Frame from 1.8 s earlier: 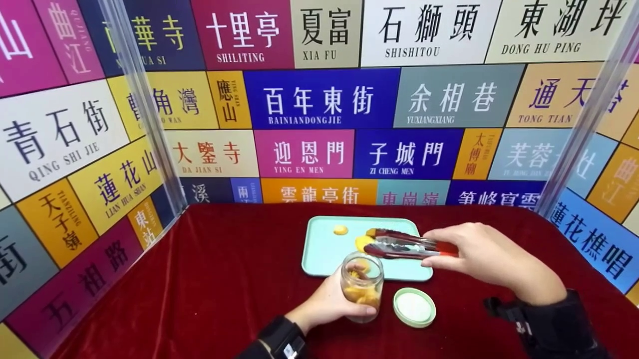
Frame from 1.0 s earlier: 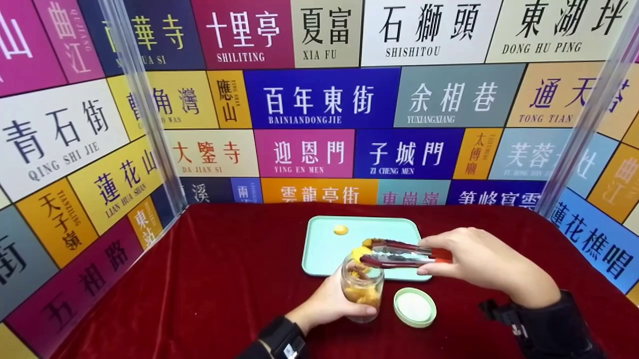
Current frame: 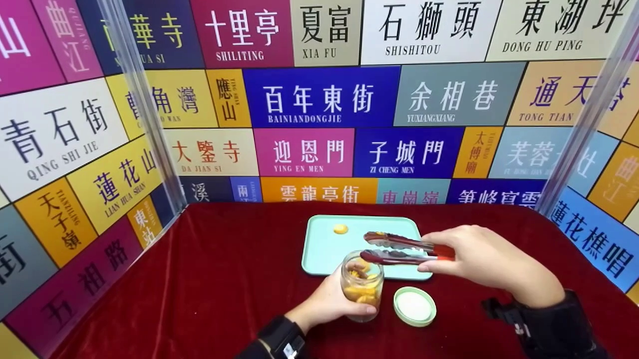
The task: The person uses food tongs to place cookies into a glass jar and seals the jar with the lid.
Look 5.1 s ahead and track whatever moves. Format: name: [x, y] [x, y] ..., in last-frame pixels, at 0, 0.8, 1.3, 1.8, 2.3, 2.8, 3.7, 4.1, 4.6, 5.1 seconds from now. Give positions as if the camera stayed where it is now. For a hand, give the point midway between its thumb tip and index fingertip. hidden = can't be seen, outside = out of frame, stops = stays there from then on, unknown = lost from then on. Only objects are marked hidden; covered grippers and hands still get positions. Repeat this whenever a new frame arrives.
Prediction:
red-handled metal tongs: [421, 251] [434, 240] [418, 244] [384, 233] [370, 230] [370, 231] [395, 236] [408, 236] [419, 234] [431, 228]
small yellow cookie: [340, 228] [340, 228] [340, 228] [340, 228] [340, 228] [344, 226] [361, 225] [370, 221] [373, 220] [376, 215]
right hand: [424, 254] [435, 243] [423, 248] [392, 235] [377, 231] [375, 232] [396, 237] [411, 240] [420, 237] [432, 231]

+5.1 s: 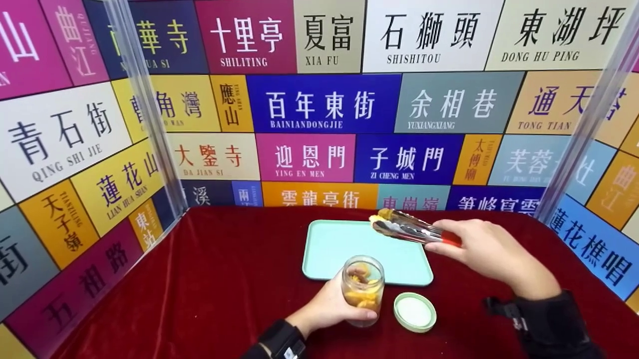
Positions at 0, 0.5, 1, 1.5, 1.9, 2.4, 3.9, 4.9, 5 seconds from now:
red-handled metal tongs: [431, 233] [426, 247] [421, 258] [421, 256] [423, 255] [443, 239] [482, 261] [483, 266] [484, 266]
small yellow cookie: [377, 220] [367, 239] [364, 253] hidden hidden hidden hidden hidden hidden
right hand: [432, 236] [428, 248] [424, 258] [424, 257] [425, 255] [442, 243] [484, 262] [486, 269] [486, 268]

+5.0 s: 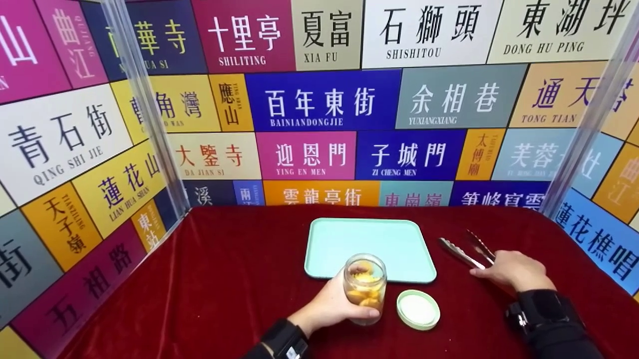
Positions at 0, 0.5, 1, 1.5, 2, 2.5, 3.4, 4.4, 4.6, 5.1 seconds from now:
green and white jar lid: [418, 309] [418, 309] [418, 309] [417, 310] [418, 305] [419, 269] [408, 268] [387, 253] [376, 254] [365, 266]
right hand: [490, 264] [461, 239] [425, 294] [425, 311] [422, 306] [421, 268] [410, 267] [384, 250] [375, 249] [362, 261]

